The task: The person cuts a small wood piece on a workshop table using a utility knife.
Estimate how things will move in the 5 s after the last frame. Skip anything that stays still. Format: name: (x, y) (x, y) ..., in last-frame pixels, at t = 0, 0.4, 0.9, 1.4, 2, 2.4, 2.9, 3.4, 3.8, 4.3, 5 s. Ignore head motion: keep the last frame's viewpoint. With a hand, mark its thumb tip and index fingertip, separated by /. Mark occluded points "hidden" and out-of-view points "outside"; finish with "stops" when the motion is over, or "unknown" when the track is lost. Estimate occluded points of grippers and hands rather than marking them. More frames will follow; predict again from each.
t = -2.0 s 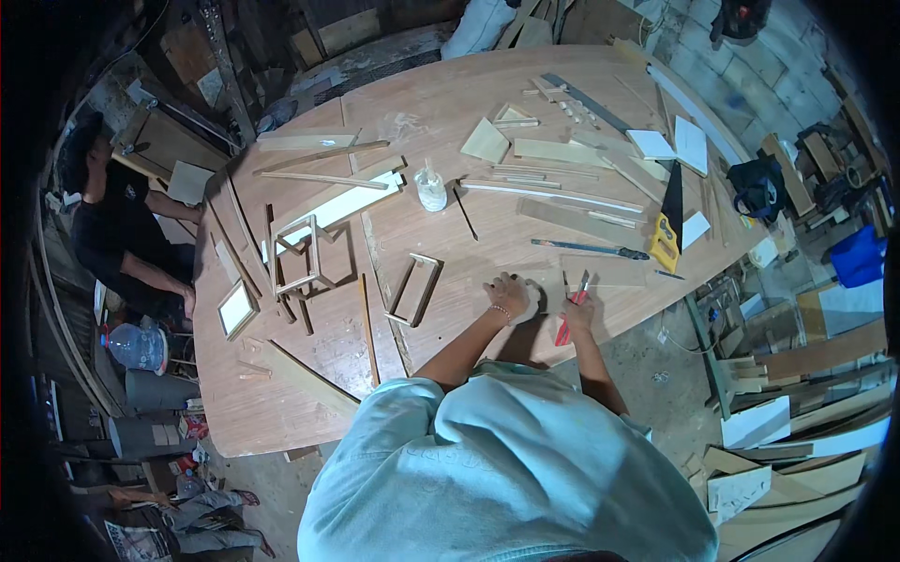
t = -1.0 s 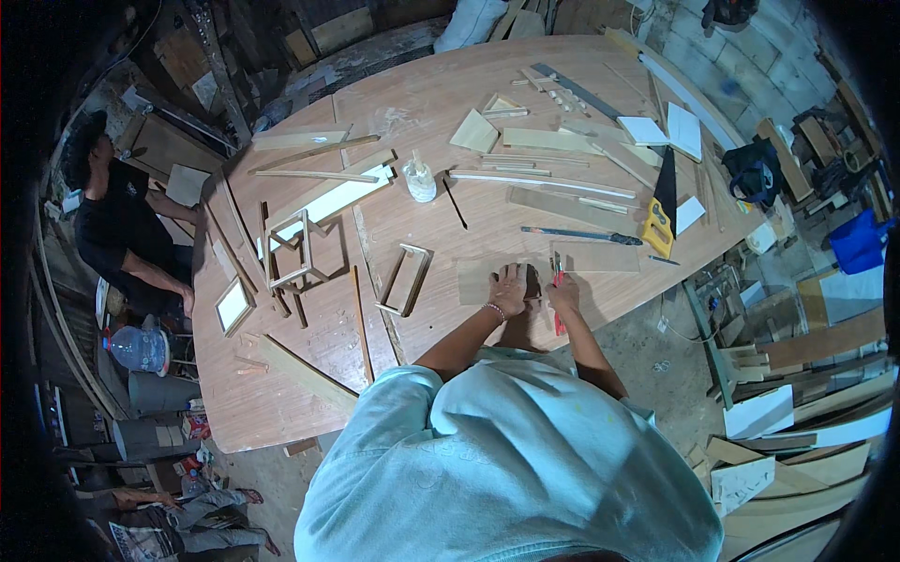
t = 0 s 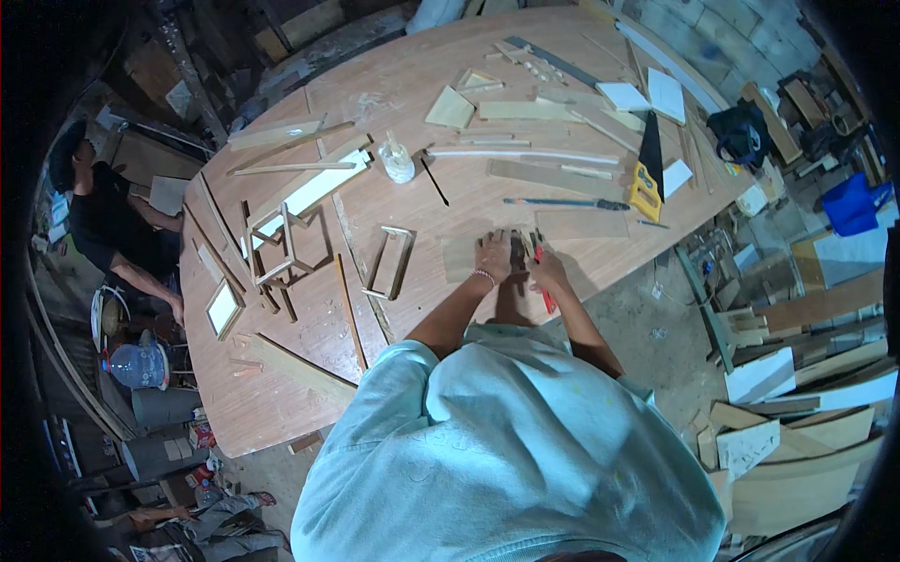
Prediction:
left hand: (502, 262)/(505, 230) (502, 262)/(508, 231) (503, 261)/(510, 236) (505, 261)/(513, 241) (503, 260)/(513, 241) (504, 260)/(514, 242) (512, 264)/(514, 242) (519, 250)/(515, 235) (506, 246)/(507, 238) (506, 271)/(511, 258) (507, 260)/(508, 243)

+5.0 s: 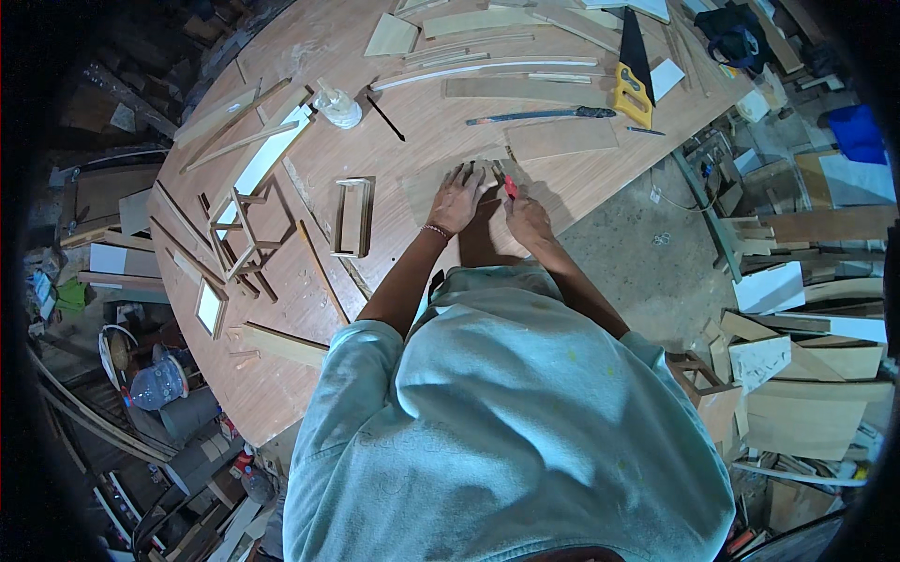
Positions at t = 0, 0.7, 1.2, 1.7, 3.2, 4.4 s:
red utility knife: (510, 188) (503, 176) (499, 179) (496, 169) (507, 182) (517, 186)
small wood piece: (485, 178) (473, 157) (475, 157) (477, 156) (484, 158) (494, 161)
left hand: (480, 189)/(479, 169) (463, 163)/(464, 154) (464, 164)/(466, 151) (468, 162)/(466, 157) (475, 166)/(474, 154) (484, 171)/(483, 159)
right hand: (509, 201)/(520, 197) (497, 188)/(511, 186) (495, 193)/(507, 188) (500, 187)/(505, 181) (499, 183)/(508, 185) (509, 200)/(524, 199)

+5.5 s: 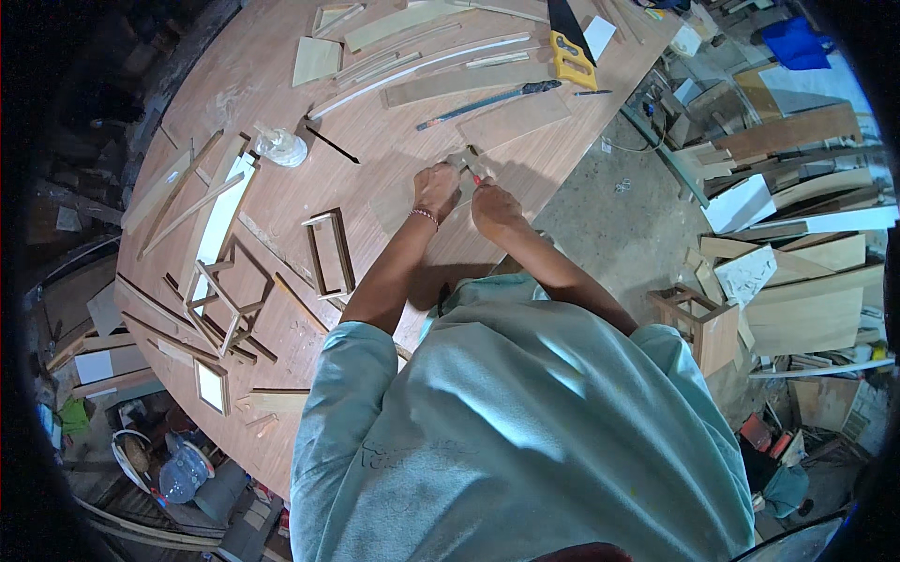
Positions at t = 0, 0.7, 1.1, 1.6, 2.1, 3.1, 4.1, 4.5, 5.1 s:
red utility knife: (478, 181) (482, 185) (480, 182) (492, 198) (493, 195) (477, 185) stops
small wood piece: (460, 166) (460, 164) (462, 172) (468, 186) (467, 184) (458, 177) stops
left hand: (451, 189)/(448, 182) (454, 177)/(449, 167) (455, 188)/(451, 183) (459, 195)/(458, 184) (454, 195)/(455, 174) (463, 190)/(447, 162) stops
right hand: (480, 198)/(485, 191) (486, 198)/(496, 192) (485, 202)/(491, 199) (488, 207)/(501, 207) (489, 205)/(503, 205) (481, 198)/(487, 192) stops

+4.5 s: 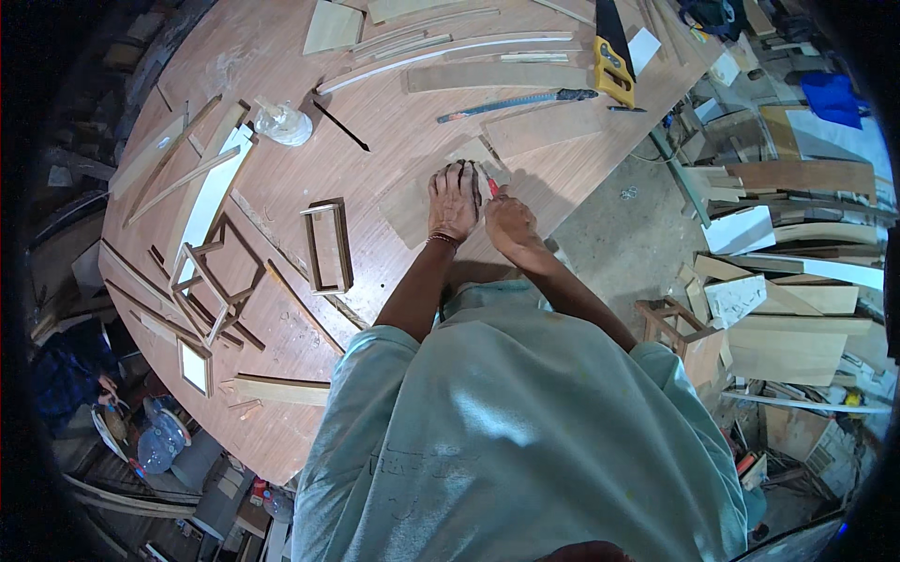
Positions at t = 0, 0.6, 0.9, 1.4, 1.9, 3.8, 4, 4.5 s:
right hand: (493, 206)/(503, 197) (491, 198)/(499, 201) (490, 197)/(507, 194) (486, 201)/(505, 194) (495, 203)/(506, 193) (490, 191)/(502, 190) (491, 184)/(499, 191) (488, 191)/(504, 187)

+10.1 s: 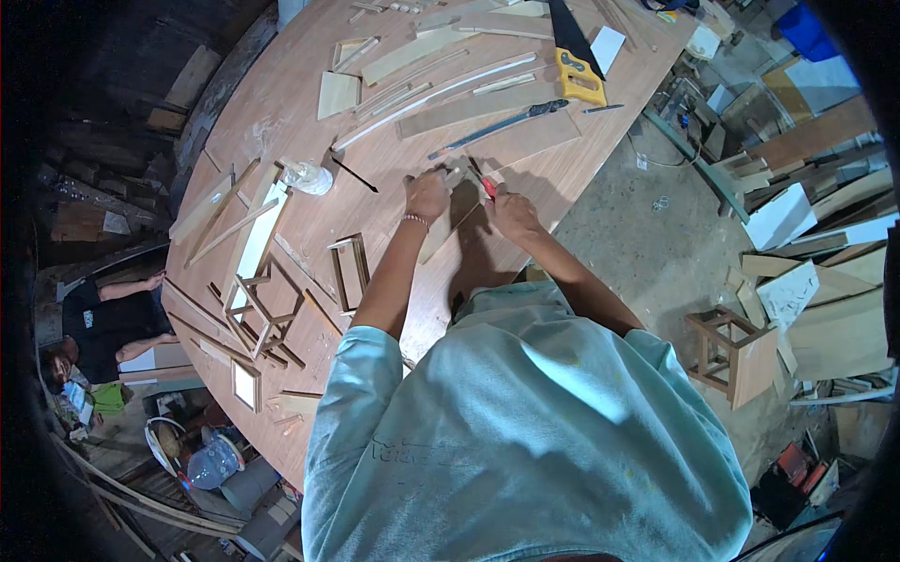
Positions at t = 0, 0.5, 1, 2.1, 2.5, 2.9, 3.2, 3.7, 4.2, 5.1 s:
red utility knife: (488, 187) (478, 188) (478, 188) (476, 185) (474, 186) (493, 202) (492, 199) (497, 199) (501, 198) (498, 211)
left hand: (446, 190)/(441, 177) (444, 185)/(439, 178) (447, 188)/(442, 180) (452, 185)/(445, 177) (456, 182)/(446, 182) (460, 184)/(447, 178) (463, 194)/(451, 178) (465, 194)/(454, 179) (451, 185)/(445, 172) (456, 211)/(447, 178)
right hand: (485, 201)/(501, 197) (476, 199)/(490, 194) (476, 205)/(489, 201) (476, 203)/(481, 200) (475, 202)/(481, 199) (475, 194)/(482, 205) (486, 207)/(501, 202) (494, 205)/(505, 207) (492, 203)/(508, 202) (489, 210)/(498, 207)

